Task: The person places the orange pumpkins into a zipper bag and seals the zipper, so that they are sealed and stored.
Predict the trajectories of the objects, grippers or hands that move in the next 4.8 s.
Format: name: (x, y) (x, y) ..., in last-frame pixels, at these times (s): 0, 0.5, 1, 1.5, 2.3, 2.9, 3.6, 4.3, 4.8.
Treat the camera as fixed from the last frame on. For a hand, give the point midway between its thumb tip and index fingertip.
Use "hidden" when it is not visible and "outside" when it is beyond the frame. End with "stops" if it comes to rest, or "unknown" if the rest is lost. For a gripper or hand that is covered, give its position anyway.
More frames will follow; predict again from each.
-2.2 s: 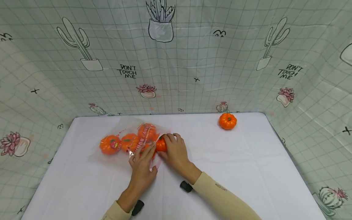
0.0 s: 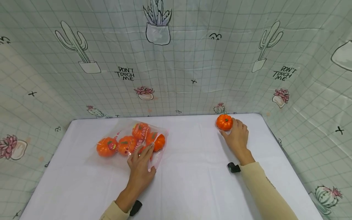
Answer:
small orange pumpkin: (224, 123) (224, 122) (204, 133) (169, 150) (158, 146) (158, 144) (155, 140) stops
left hand: (155, 155) (155, 155) (155, 155) (154, 155) (156, 156) (155, 155) (156, 156) (157, 157) (159, 162)
right hand: (227, 125) (226, 123) (206, 133) (172, 149) (160, 145) (162, 144) (161, 142) (163, 143) (171, 145)

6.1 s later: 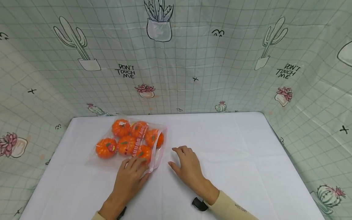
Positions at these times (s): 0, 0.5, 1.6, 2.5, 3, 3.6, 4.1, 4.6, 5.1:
left hand: (151, 170) (153, 171) (152, 173) (154, 169) (156, 168) (156, 170) (158, 170) stops
right hand: (172, 155) (164, 164) (153, 170) (155, 166) (155, 166) (158, 167) (160, 165) (160, 164) (162, 160)

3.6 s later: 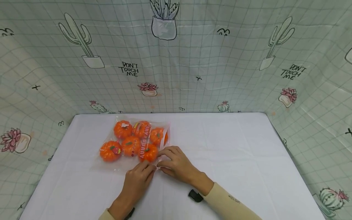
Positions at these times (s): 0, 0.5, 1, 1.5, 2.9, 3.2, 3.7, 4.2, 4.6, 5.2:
right hand: (160, 166) (162, 164) (162, 162) (164, 158) (164, 158) (165, 157) (165, 157) (165, 157) (166, 154) (169, 148)

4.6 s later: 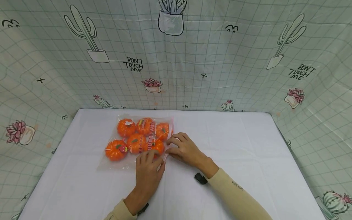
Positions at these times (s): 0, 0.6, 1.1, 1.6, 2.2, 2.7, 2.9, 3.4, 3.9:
right hand: (169, 152) (172, 145) (173, 142) (174, 138) (174, 134) (176, 129) (177, 128) (177, 125) (178, 123)

